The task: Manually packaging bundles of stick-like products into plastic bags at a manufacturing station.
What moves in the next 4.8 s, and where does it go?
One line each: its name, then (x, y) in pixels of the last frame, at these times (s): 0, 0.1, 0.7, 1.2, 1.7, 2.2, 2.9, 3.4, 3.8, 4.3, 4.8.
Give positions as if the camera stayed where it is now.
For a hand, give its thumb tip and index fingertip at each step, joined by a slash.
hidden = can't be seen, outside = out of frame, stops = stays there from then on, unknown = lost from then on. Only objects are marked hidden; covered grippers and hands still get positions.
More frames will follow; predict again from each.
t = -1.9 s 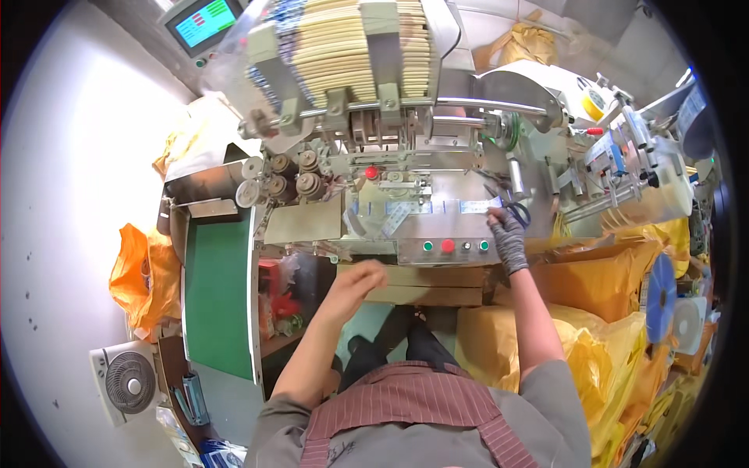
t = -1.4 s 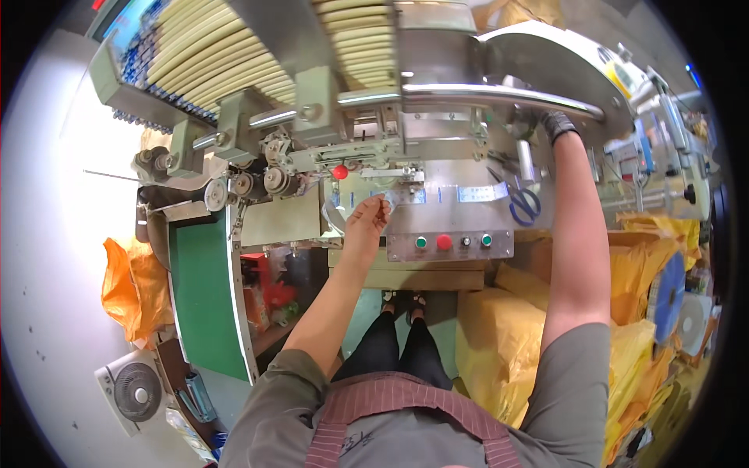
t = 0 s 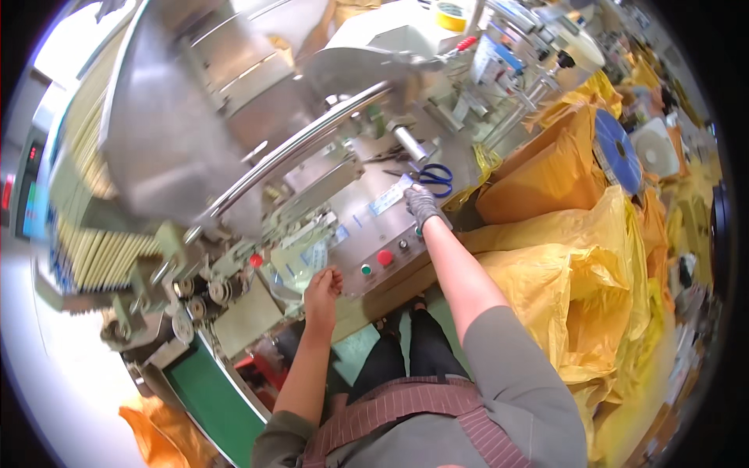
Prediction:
clear plastic film strip with blue and white print: (369, 212) (374, 205) (381, 197) (361, 192) (334, 233) (300, 264) (296, 228) (297, 231) (333, 205) (324, 195) (334, 189)
left hand: (327, 272)/(333, 267) (349, 270)/(356, 266) (379, 229)/(389, 231) (339, 203)/(353, 193) (260, 296)/(259, 287) (214, 347)/(214, 342) (244, 311)/(249, 296) (280, 238)/(283, 235) (280, 234)/(284, 233) (254, 245)/(256, 237) (249, 247)/(253, 235)
right hand: (402, 186)/(401, 190) (399, 175)/(397, 182) (408, 166)/(416, 165) (364, 191)/(363, 198) (370, 219)/(377, 217) (354, 218)/(335, 205) (334, 198)/(338, 192) (329, 209)/(329, 207) (365, 178)/(367, 177) (353, 169)/(345, 167) (356, 166)/(350, 160)

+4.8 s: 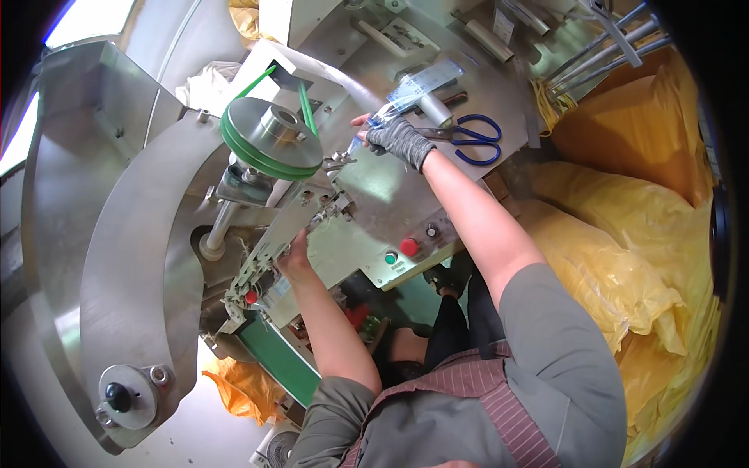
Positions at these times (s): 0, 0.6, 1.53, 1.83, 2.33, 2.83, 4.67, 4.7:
clear plastic film strip with blue and white print: (351, 150) (311, 216) (295, 227) (279, 235) (272, 234) (295, 214) (272, 222) (275, 224)
left hand: (270, 239)/(272, 224) (274, 245)/(274, 229) (268, 246)/(267, 246) (272, 252)/(272, 249) (263, 254)/(262, 247) (293, 219)/(299, 215) (260, 243)/(265, 239) (261, 242)/(266, 238)
right hand: (355, 137)/(349, 126) (327, 218)/(325, 217) (306, 217)/(311, 214) (301, 201)/(296, 193) (289, 205)/(281, 177) (299, 176)/(287, 159) (282, 162)/(284, 150) (285, 170)/(288, 153)

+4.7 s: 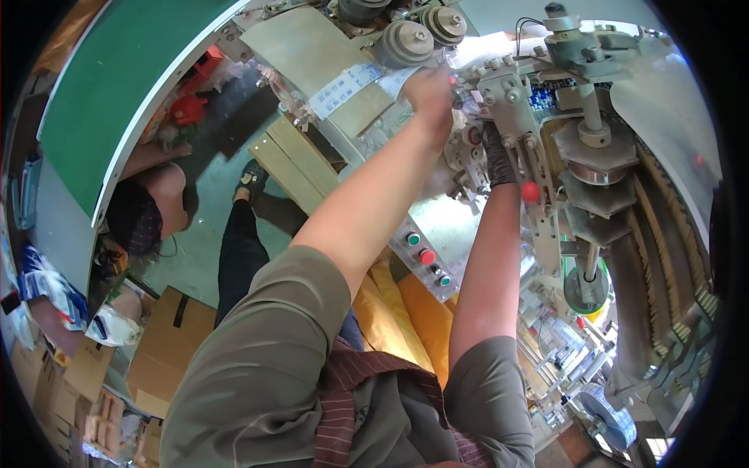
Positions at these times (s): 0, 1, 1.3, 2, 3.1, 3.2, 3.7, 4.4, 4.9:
clear plastic film strip with blue and white print: (439, 70) (430, 37) (419, 33) (410, 44) (388, 18) (393, 24) (392, 29) (395, 32) (411, 50)
left hand: (451, 67)/(453, 76) outside outside outside outside outside outside outside (193, 4)/(200, 9)
right hand: (503, 126)/(502, 119) (465, 187)/(487, 170) (414, 259)/(434, 244) (433, 276)/(443, 280) (437, 269)/(434, 279) stops

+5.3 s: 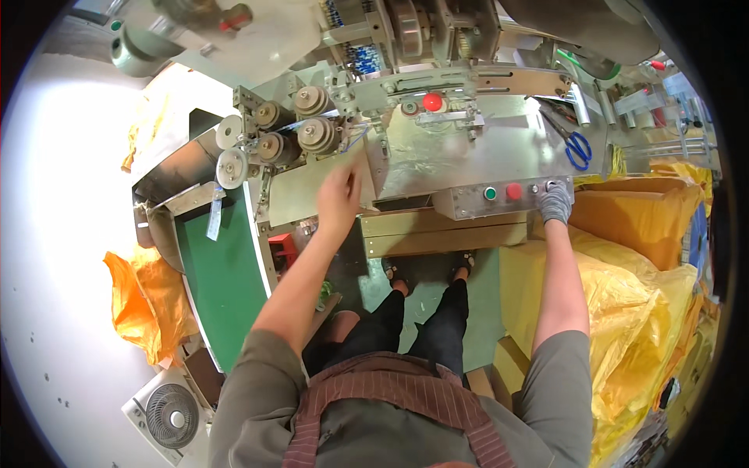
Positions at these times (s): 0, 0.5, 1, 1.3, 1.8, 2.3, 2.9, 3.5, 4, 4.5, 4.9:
clear plastic film strip with blue and white print: (345, 117) (355, 114) (357, 115) (354, 114) (355, 115) (356, 115) (383, 101) stops
left hand: (356, 176)/(353, 170) (383, 113)/(380, 120) (383, 118)/(385, 120) (378, 119)/(381, 119) (379, 119)/(382, 118) (382, 115)/(382, 114) (430, 213)/(424, 190) (423, 130)/(420, 118) (431, 105)/(431, 100) (432, 102)/(431, 100) (435, 109)/(432, 107)
right hand: (542, 186)/(551, 187) (541, 187)/(547, 187) (546, 193)/(547, 188) (544, 191)/(546, 187) (542, 189)/(546, 188) (540, 185)/(547, 187) (541, 193)/(542, 182) (551, 203)/(547, 181) (553, 198)/(553, 181) (563, 201)/(554, 182) (565, 205)/(554, 181)

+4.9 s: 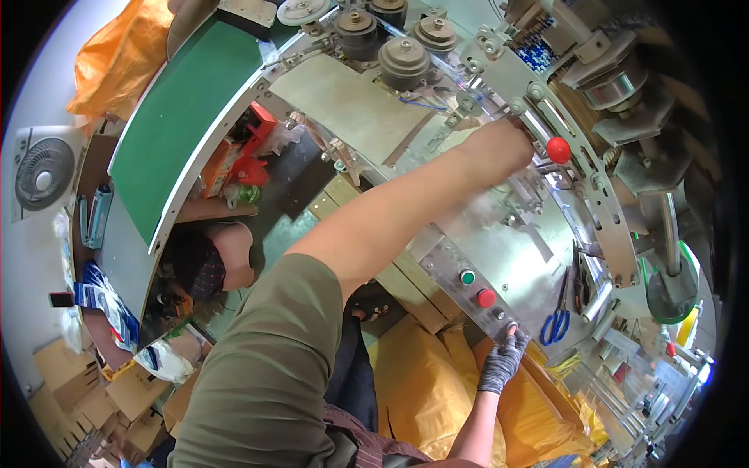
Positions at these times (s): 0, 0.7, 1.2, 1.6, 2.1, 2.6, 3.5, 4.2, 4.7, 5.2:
left hand: (514, 165)/(512, 161) (515, 164)/(518, 165) (480, 259)/(501, 246) (370, 342)/(389, 336) (473, 323)/(492, 314) (472, 353)/(500, 337) (481, 348)/(493, 323) (477, 334)/(490, 313) (482, 336)/(492, 314) (487, 336)/(496, 316)
right hand: (501, 348)/(514, 323) (499, 348)/(513, 323) (493, 341)/(511, 324) (460, 394)/(488, 389) (449, 435)/(465, 442) (482, 390)/(496, 389) (510, 399)/(512, 390) (504, 405)/(505, 397) (503, 410)/(503, 402) (504, 411)/(505, 403)

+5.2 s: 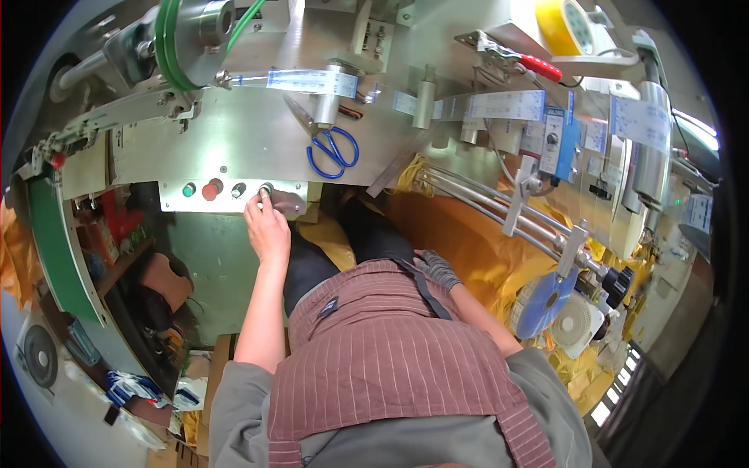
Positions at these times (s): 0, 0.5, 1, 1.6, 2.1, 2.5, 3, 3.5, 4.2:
right hand: (414, 260)/(415, 250) (414, 261)/(416, 252) (412, 260)/(413, 251) (408, 259)/(410, 251) stops

